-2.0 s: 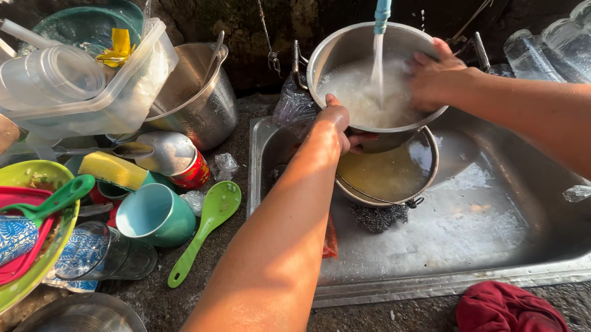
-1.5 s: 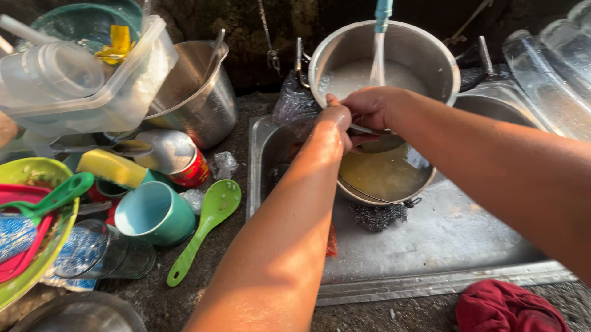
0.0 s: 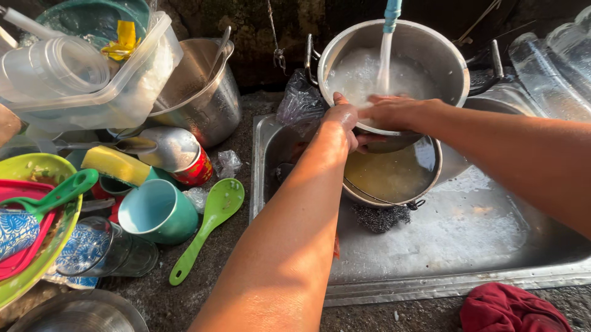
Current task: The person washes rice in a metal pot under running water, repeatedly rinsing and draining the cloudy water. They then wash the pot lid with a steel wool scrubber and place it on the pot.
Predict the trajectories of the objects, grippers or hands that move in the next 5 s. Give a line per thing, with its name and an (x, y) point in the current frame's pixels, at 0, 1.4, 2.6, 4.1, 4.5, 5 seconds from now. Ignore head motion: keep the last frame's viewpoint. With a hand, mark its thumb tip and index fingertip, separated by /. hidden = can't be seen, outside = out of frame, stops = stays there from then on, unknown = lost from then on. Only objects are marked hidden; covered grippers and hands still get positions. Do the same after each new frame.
steel two-handled rice pot: (393, 83) (392, 86) (386, 88) (412, 92) (414, 112) (429, 124)
left hand: (339, 93)/(349, 111) (339, 93)/(359, 111) (336, 94)/(355, 111) (380, 140)/(343, 122) (384, 157)/(333, 134) (394, 171)/(346, 129)
right hand: (364, 137)/(356, 131) (358, 38)/(358, 39) outside (512, 126)/(486, 110) (493, 158)/(478, 146) (471, 175)/(459, 157)

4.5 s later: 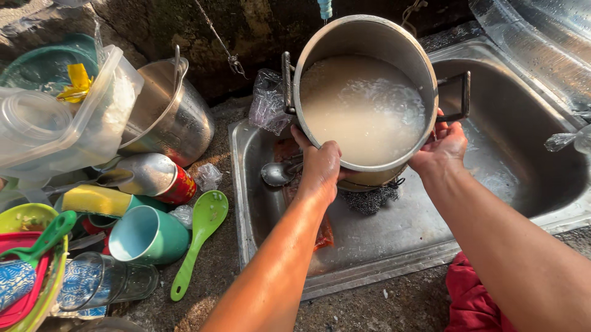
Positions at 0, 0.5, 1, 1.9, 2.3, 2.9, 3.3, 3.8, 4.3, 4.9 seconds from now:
steel two-handled rice pot: (365, 95) (381, 105) (388, 104) (386, 98) (384, 99) (380, 98) (378, 98) (378, 97) (381, 97) (383, 93)
left hand: (337, 148)/(289, 133) (343, 163)/(292, 129) (352, 162)/(299, 122) (355, 165)/(297, 118) (351, 172)/(291, 119) (353, 173)/(295, 116) (351, 175)/(293, 117) (350, 173)/(293, 113) (354, 172)/(296, 110) (356, 169)/(295, 105)
right hand: (458, 124)/(439, 116) (439, 145)/(425, 129) (444, 146)/(432, 131) (449, 143)/(432, 126) (446, 143)/(429, 127) (441, 144)/(424, 127) (436, 144)/(419, 127) (434, 144)/(418, 126) (430, 141)/(415, 122) (423, 145)/(410, 128)

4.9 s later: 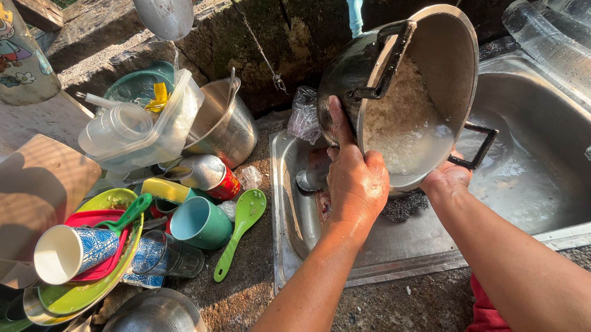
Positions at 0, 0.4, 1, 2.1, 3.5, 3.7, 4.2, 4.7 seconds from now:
steel two-handled rice pot: (403, 98) (402, 98) (399, 103) (389, 94) (365, 90) (370, 90) (374, 86) (375, 83)
left hand: (371, 155)/(321, 103) (370, 154)/(323, 102) (369, 157)/(327, 105) (357, 135)/(338, 119) (351, 116)/(355, 116) (353, 113)/(361, 120) (355, 114)/(370, 118) (352, 114)/(352, 113)
right hand: (451, 148)/(437, 132) (426, 134)/(414, 123) (426, 137)/(418, 131) (499, 86)/(492, 90) outside/(365, 3) outside outside (401, 96)/(399, 84)

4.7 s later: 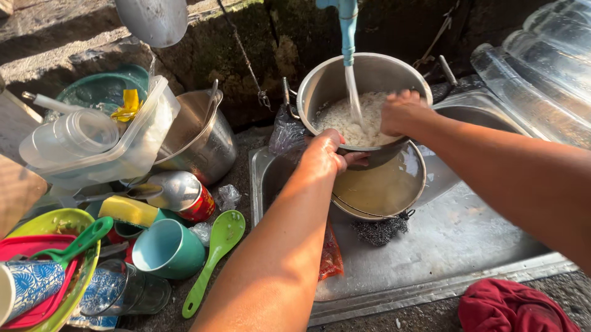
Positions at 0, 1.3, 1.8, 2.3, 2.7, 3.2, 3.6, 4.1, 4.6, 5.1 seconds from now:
left hand: (340, 137)/(339, 136) (342, 141)/(332, 137) (344, 135)/(325, 131) (341, 140)/(327, 138) (341, 143)/(327, 137) (339, 141)/(334, 140) (338, 142)/(332, 138) stops
right hand: (388, 123)/(385, 111) (375, 136)/(376, 120) (338, 125)/(338, 115) (357, 153)/(345, 155) (399, 135)/(391, 127) (326, 137)/(316, 124) (393, 136)/(394, 131) (321, 141)/(316, 141) (376, 144)/(368, 144) (396, 137)/(391, 139)

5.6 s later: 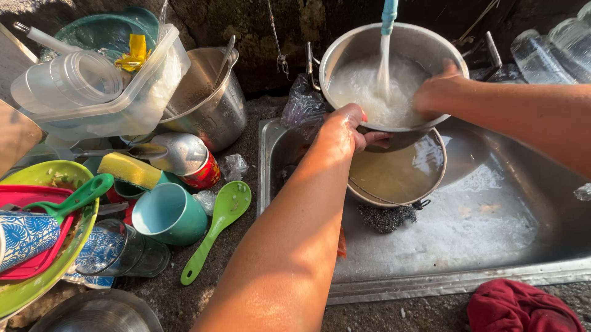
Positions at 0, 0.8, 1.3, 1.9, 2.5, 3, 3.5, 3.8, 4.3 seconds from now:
steel two-handled rice pot: (393, 84) (395, 86) (400, 83) (395, 82) (386, 88) (380, 92) (386, 86) (386, 89) (399, 85)
left hand: (364, 119)/(368, 116) (368, 112)/(358, 112) (361, 117)/(355, 116) (366, 117)/(371, 116) (359, 119)/(362, 119) (359, 124)/(362, 121) (360, 121)/(361, 118) (361, 121)/(363, 120) (370, 119)/(370, 116)
right hand: (429, 114)/(427, 109) (378, 89)/(378, 87) (388, 133)/(382, 132) (393, 71)/(385, 73) (389, 14)/(383, 6) (356, 7)/outside (361, 9)/outside (359, 53)/(348, 29) (364, 122)/(359, 127)

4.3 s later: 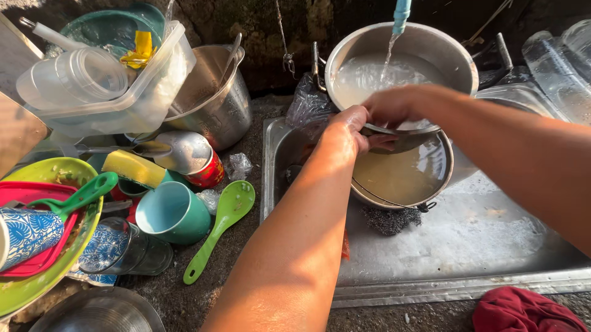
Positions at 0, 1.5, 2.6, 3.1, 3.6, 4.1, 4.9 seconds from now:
steel two-handled rice pot: (402, 85) (397, 86) (394, 86) (389, 87) (393, 84) stops
left hand: (372, 119)/(372, 115) (365, 127)/(338, 115) (361, 118)/(366, 114) (363, 119)/(368, 119) (360, 119)/(358, 115) (365, 118)/(370, 118) (365, 118)/(367, 118)
right hand: (366, 122)/(361, 127) (388, 134)/(392, 140) (361, 39)/outside (358, 12)/outside (386, 139)/(383, 145) (399, 103)/(382, 86) (412, 120)/(398, 111)

